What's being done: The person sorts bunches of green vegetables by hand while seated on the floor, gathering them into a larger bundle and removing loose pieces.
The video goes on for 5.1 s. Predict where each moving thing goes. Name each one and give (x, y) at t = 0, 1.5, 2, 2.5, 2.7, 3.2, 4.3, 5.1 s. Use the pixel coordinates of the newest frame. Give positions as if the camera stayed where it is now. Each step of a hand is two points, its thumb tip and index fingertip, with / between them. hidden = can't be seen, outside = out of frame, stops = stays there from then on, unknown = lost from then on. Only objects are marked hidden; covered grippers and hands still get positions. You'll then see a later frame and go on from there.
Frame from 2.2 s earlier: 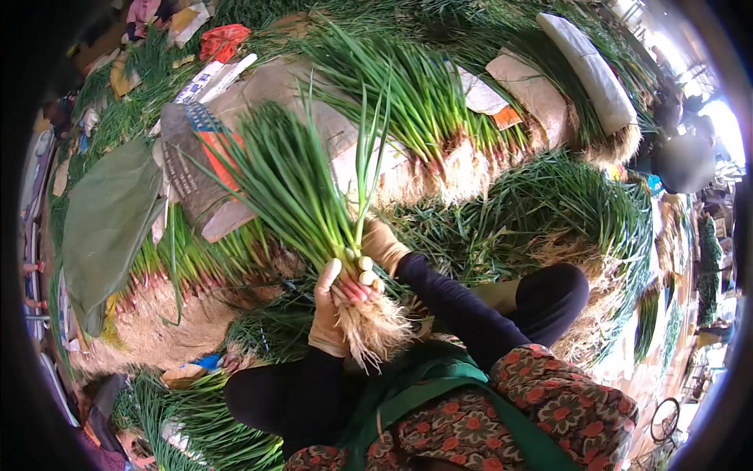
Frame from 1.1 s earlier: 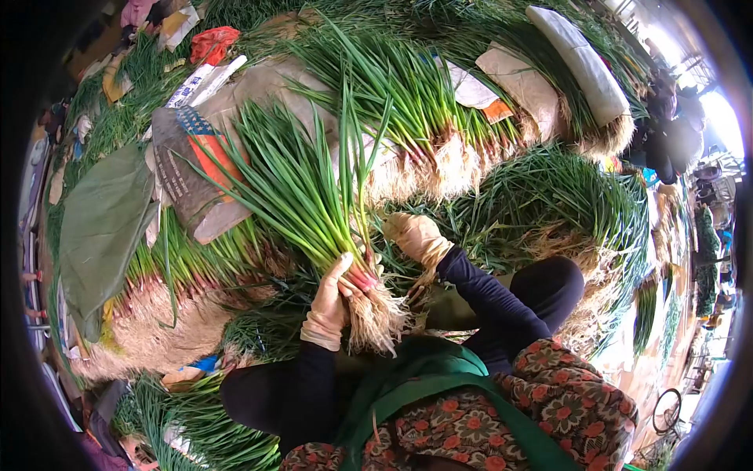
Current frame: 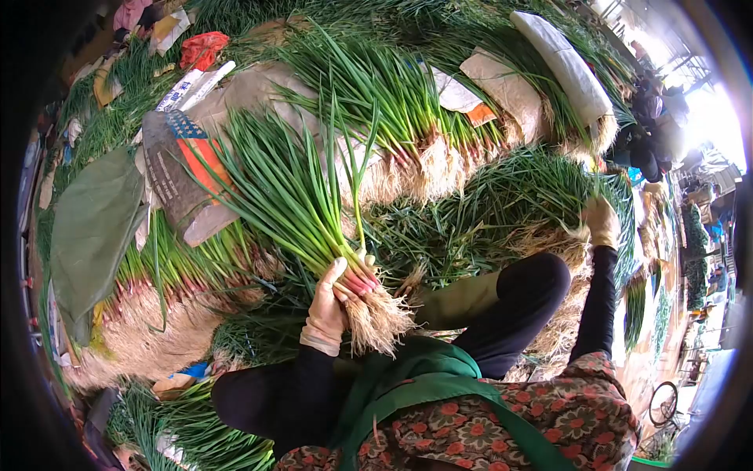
large bunch of green onions: (315, 230) (305, 225) (318, 225) (309, 232) (303, 226) (307, 232) (294, 214) (295, 215)
small clump of green onions: hidden hidden hidden hidden hidden (400, 139) (365, 155) hidden
left hand: (338, 260)/(362, 253) (324, 257)/(348, 245) (340, 251)/(362, 242) (322, 258)/(350, 255) (311, 262)/(339, 252) (321, 260)/(346, 256) (308, 245)/(339, 237) (295, 252)/(335, 236)
right hand: (583, 207)/(587, 209) (417, 168)/(422, 158) (383, 282)/(375, 268) (340, 226)/(329, 233) (351, 211)/(350, 210) (355, 239)/(356, 233) (381, 209)/(382, 191) (394, 167)/(394, 162)

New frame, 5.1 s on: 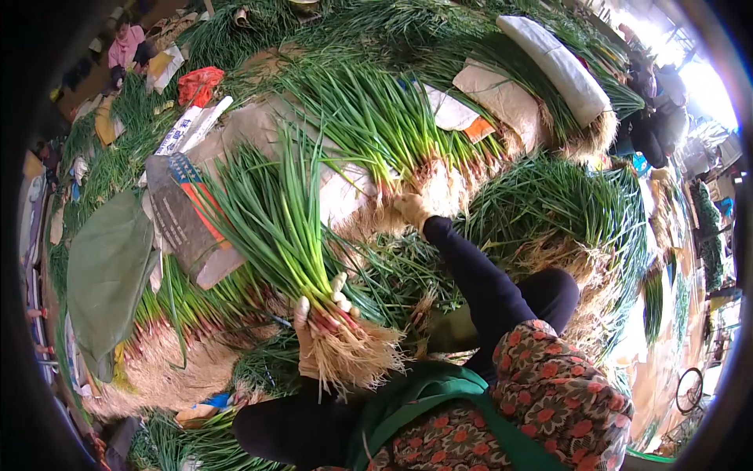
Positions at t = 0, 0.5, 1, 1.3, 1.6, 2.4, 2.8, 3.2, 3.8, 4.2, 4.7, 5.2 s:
small clump of green onions: hidden hidden hidden hidden hidden hidden (371, 166) (350, 203) (336, 246) hidden hidden hidden
single green onion: hidden hidden hidden hidden hidden hidden hidden hidden hidden (341, 245) (403, 212) (592, 167)
left hand: (301, 297)/(338, 278) (314, 293)/(347, 282) (300, 300)/(330, 282) (296, 296)/(333, 275) (302, 296)/(336, 280) (308, 297)/(344, 289) (292, 298)/(318, 275) (307, 290)/(336, 276) (309, 299)/(335, 290) (310, 299)/(339, 286) (316, 298)/(352, 290) (297, 311)/(332, 284)
right hand: (394, 199)/(393, 193) (386, 318)/(376, 311) (332, 277)/(331, 273) (360, 287)/(361, 282) (379, 263)/(381, 257) (345, 290)/(343, 293) (391, 194)/(391, 192) (367, 240)/(366, 234) (344, 276)/(339, 280) (352, 275)/(351, 276) (394, 219)/(388, 221) (581, 184)/(580, 176)

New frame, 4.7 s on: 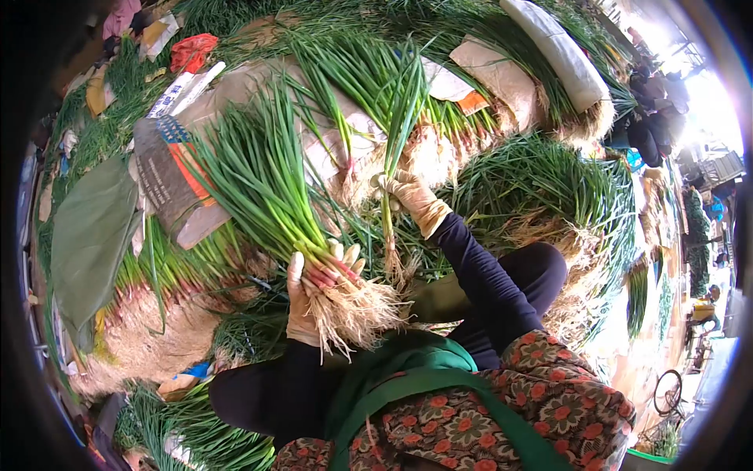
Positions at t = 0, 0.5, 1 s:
large bunch of green onions: (287, 224) (267, 223) (260, 211)
single green onion: (389, 171) (586, 146) hidden
left hand: (295, 253)/(332, 246) (274, 263)/(311, 237) (278, 243)/(310, 225)
right hand: (380, 178)/(373, 180) (574, 162)/(573, 154) (422, 150)/(414, 147)

